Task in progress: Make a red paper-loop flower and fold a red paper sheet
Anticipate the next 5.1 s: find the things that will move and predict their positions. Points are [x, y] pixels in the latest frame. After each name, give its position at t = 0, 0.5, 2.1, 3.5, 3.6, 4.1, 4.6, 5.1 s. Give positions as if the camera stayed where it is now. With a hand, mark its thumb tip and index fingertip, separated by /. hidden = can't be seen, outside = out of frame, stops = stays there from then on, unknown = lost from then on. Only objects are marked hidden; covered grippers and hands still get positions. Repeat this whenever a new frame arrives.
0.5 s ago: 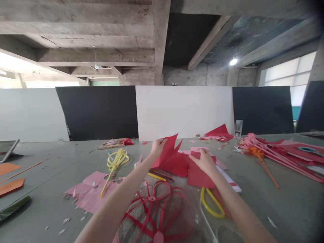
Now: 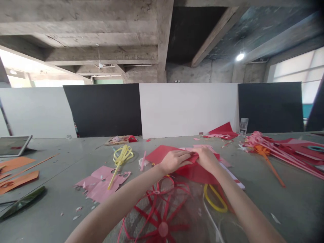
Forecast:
large creased red paper sheet: [190, 164] [186, 146] [223, 170] [222, 186] [222, 187] stops
red paper-loop flower: [158, 208] [158, 208] [159, 211] [161, 213] [161, 214] [160, 198] [161, 193] [160, 193]
left hand: [191, 163]/[193, 160] [161, 157]/[162, 157] outside/[174, 242] unknown
right hand: [195, 155]/[189, 154] [207, 138]/[203, 135] [233, 200]/[212, 187] [235, 209]/[213, 194] [235, 209]/[214, 194] [236, 210]/[214, 196] [235, 213]/[213, 196] [229, 218]/[209, 202]

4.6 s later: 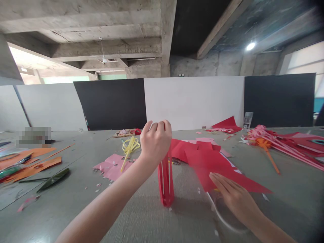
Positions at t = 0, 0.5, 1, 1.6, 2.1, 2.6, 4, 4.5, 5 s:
large creased red paper sheet: [219, 172] [218, 173] [220, 180] stops
red paper-loop flower: [166, 172] [165, 172] [164, 173] [158, 170] [155, 173] [152, 175] [145, 149] [145, 155] [145, 157]
left hand: [159, 127]/[165, 129] [159, 125]/[164, 129] [157, 126]/[162, 132] [141, 130]/[149, 133] [130, 136]/[139, 137] [130, 137]/[138, 138] [134, 124]/[139, 126] [134, 136]/[139, 135] [132, 140]/[138, 139]
right hand: [228, 189]/[210, 177] [222, 193]/[207, 181] [174, 209]/[168, 196] [170, 212]/[160, 180] [173, 208]/[168, 203] unknown

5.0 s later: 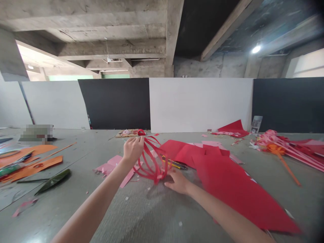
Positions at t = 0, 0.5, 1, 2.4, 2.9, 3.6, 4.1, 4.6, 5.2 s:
large creased red paper sheet: [233, 189] [233, 189] [233, 188] [204, 193] [202, 192] [200, 190] [197, 189] [196, 188] [196, 186]
red paper-loop flower: [151, 161] [148, 165] [146, 179] [143, 190] stops
white wire coil: hidden hidden hidden [259, 236] [246, 229] [269, 202] stops
left hand: [138, 141]/[143, 140] [135, 146]/[139, 144] [131, 165]/[136, 159] unknown
right hand: [166, 185]/[159, 172] [181, 185]/[178, 169] [219, 219]/[210, 208] outside/[204, 242] outside/[264, 242] [212, 235]/[203, 227] [206, 241]/[203, 242] [209, 241]/[208, 242] [212, 240]/outside

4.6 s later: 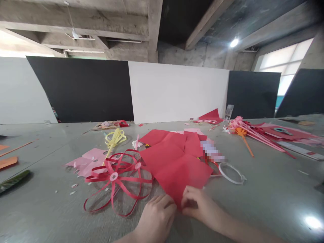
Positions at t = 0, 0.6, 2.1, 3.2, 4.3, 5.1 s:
large creased red paper sheet: [176, 171] [176, 169] [178, 167] [178, 163] [177, 162] [181, 177]
left hand: [172, 209]/[177, 213] [171, 209]/[178, 210] [170, 212]/[181, 195] [169, 208]/[178, 195] [146, 167]/[152, 154] [160, 204]/[169, 190]
right hand: [185, 212]/[183, 213] [188, 211]/[183, 216] [198, 201]/[187, 203] [192, 198]/[186, 197] [226, 183]/[215, 183] [193, 206]/[183, 201]

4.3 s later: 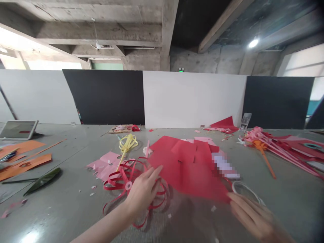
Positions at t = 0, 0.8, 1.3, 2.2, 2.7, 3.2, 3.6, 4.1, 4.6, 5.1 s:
large creased red paper sheet: [188, 177] [191, 194] [190, 193] [182, 141] [178, 143] [174, 173] [176, 181] [172, 183] [170, 194] [189, 197]
left hand: [158, 179]/[163, 166] [172, 222]/[180, 206] [167, 212]/[176, 201] [168, 142]/[154, 134] [157, 143]/[157, 137] unknown
right hand: [241, 207]/[228, 206] [204, 227]/[193, 218] [210, 222]/[197, 216] [197, 153]/[196, 161] [199, 157]/[194, 156] [205, 156]/[194, 158] [196, 169]/[188, 177] [199, 178]/[185, 180] [196, 161]/[195, 145] [204, 160]/[205, 158]

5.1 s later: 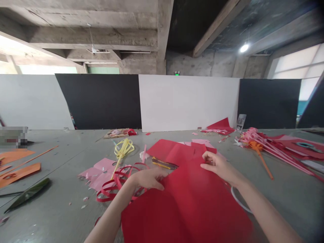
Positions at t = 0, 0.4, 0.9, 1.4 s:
large creased red paper sheet: [187, 206] [179, 218] [174, 217] [176, 215]
left hand: [164, 190]/[172, 189] [164, 198]/[173, 199] [162, 185]/[165, 190] [162, 182]/[166, 187]
right hand: [202, 164]/[203, 162] [185, 193]/[180, 183] [191, 186]/[181, 190] [189, 184]/[179, 186]

